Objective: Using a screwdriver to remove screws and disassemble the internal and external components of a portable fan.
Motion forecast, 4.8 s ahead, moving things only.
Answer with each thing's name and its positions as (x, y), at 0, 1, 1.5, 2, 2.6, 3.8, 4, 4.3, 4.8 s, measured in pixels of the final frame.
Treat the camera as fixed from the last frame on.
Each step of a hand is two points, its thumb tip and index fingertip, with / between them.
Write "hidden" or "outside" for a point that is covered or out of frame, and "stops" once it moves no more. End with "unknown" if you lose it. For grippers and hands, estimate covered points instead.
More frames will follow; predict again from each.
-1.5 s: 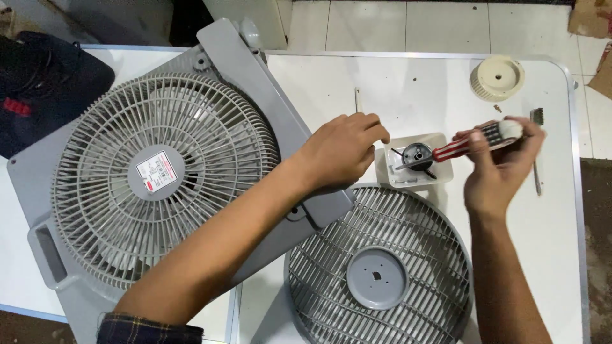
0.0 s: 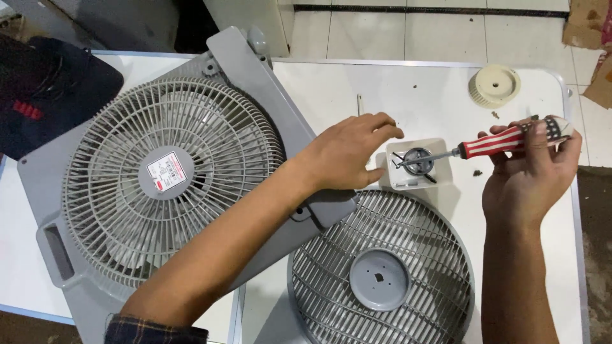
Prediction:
screwdriver with stars-and-stripes handle: (488, 145) (425, 135) (415, 136) (411, 134) (397, 129) (246, 28) (245, 30) (231, 30) (183, 27)
small metal screw: (396, 165) (316, 154) (304, 149) (303, 148) (295, 142) (188, 63) (190, 64) (182, 65) hidden
left hand: (383, 173)/(400, 137) (312, 165)/(321, 155) (302, 161)/(308, 146) (300, 161)/(306, 145) (300, 153)/(303, 142) (182, 55)/(203, 46) (188, 60)/(210, 53) (184, 69)/(209, 58) (187, 68)/(209, 62)
right hand: (538, 122)/(541, 132) (488, 116)/(488, 111) (474, 122)/(479, 111) (470, 123)/(468, 111) (439, 125)/(463, 95) outside outside outside (171, 7)/outside

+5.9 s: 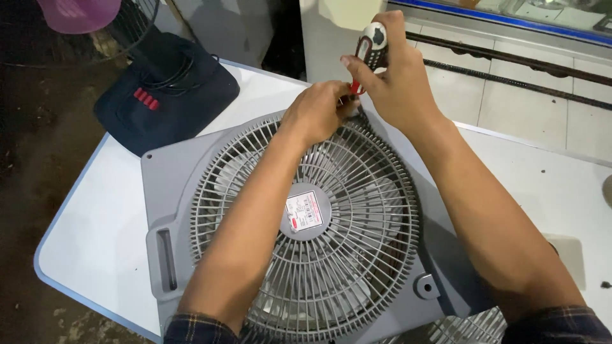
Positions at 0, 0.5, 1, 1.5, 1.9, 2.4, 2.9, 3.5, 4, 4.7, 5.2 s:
left hand: (352, 102)/(350, 109) (349, 100)/(347, 113) (358, 97)/(349, 108) (358, 99)/(351, 94) (352, 102)/(344, 103) (345, 105)/(353, 105) (333, 111)/(341, 109) (338, 110)/(350, 103) (331, 108)/(340, 108) (349, 109)/(355, 100) (355, 99)/(346, 110)
right hand: (345, 59)/(369, 37) (352, 60)/(375, 20) (363, 59)/(368, 34) (357, 58)/(375, 47) (352, 66)/(374, 43) (359, 62)/(377, 43) (348, 65)/(372, 43) (356, 54)/(381, 35) (345, 68)/(367, 29) (346, 57)/(384, 23) (352, 52)/(384, 34)

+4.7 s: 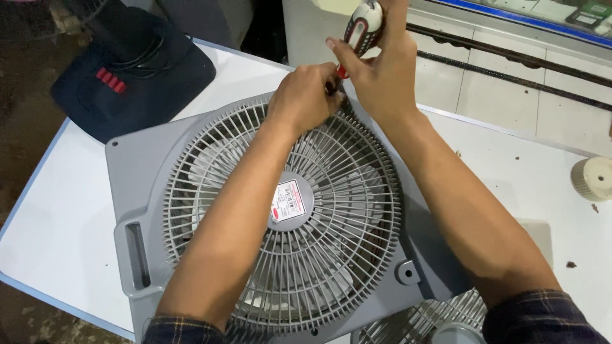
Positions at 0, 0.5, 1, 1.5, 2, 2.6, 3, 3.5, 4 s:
left hand: (333, 95)/(339, 87) (339, 86)/(330, 96) (340, 86)/(334, 100) (341, 86)/(342, 89) (341, 85)/(334, 89) (339, 81)/(332, 85) (340, 82)/(332, 87) (348, 80)/(337, 79) (338, 86)/(336, 91)
right hand: (330, 39)/(370, 3) (337, 33)/(370, 14) (344, 40)/(369, 4) (360, 33)/(350, 6) (353, 38)/(351, 4) (341, 30)/(367, 10) (338, 35)/(348, 12) (344, 32)/(364, 4) (359, 32)/outside

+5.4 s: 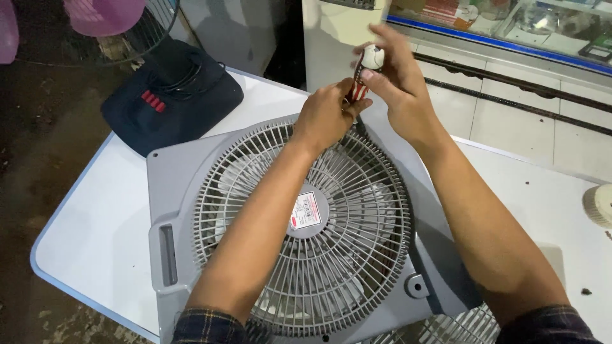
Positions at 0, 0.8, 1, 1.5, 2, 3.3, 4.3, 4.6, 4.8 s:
left hand: (367, 98)/(354, 98) (367, 97)/(357, 97) (364, 98)/(353, 101) (341, 110)/(356, 95) (340, 121)/(344, 127) (345, 115)/(347, 120) (351, 113)/(351, 111) (349, 114)/(347, 115) (349, 114)/(343, 120)
right hand: (360, 73)/(363, 42) (362, 69)/(367, 39) (356, 65)/(367, 41) (352, 68)/(377, 38) (351, 56)/(372, 45) (348, 68)/(364, 53) (348, 60)/(385, 72) (355, 60)/(345, 57) (347, 56)/(347, 50)

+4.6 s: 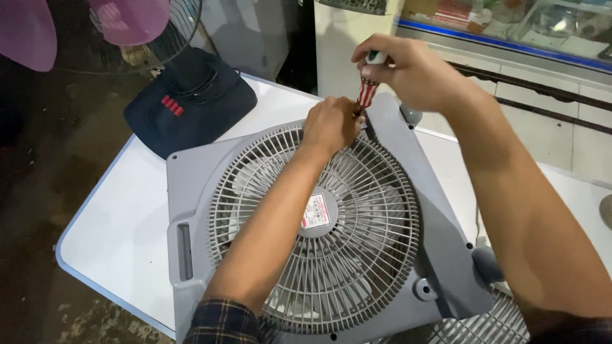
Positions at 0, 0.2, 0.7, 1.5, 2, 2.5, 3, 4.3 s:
screwdriver with stars-and-stripes handle: (367, 92) (361, 92) (365, 91) (364, 90) (367, 91) (367, 80) (367, 77) (366, 94)
left hand: (359, 119)/(357, 121) (358, 120)/(352, 125) (361, 117)/(354, 126) (361, 117)/(352, 125) (357, 120)/(355, 121) (349, 123)/(348, 131) (351, 116)/(345, 131) (344, 125)/(353, 129)
right hand: (364, 69)/(354, 65) (356, 65)/(356, 59) (364, 66)/(359, 54) (364, 73)/(360, 45) (368, 70)/(365, 46) (345, 72)/(373, 59) (350, 71)/(377, 54) (353, 74)/(366, 78)

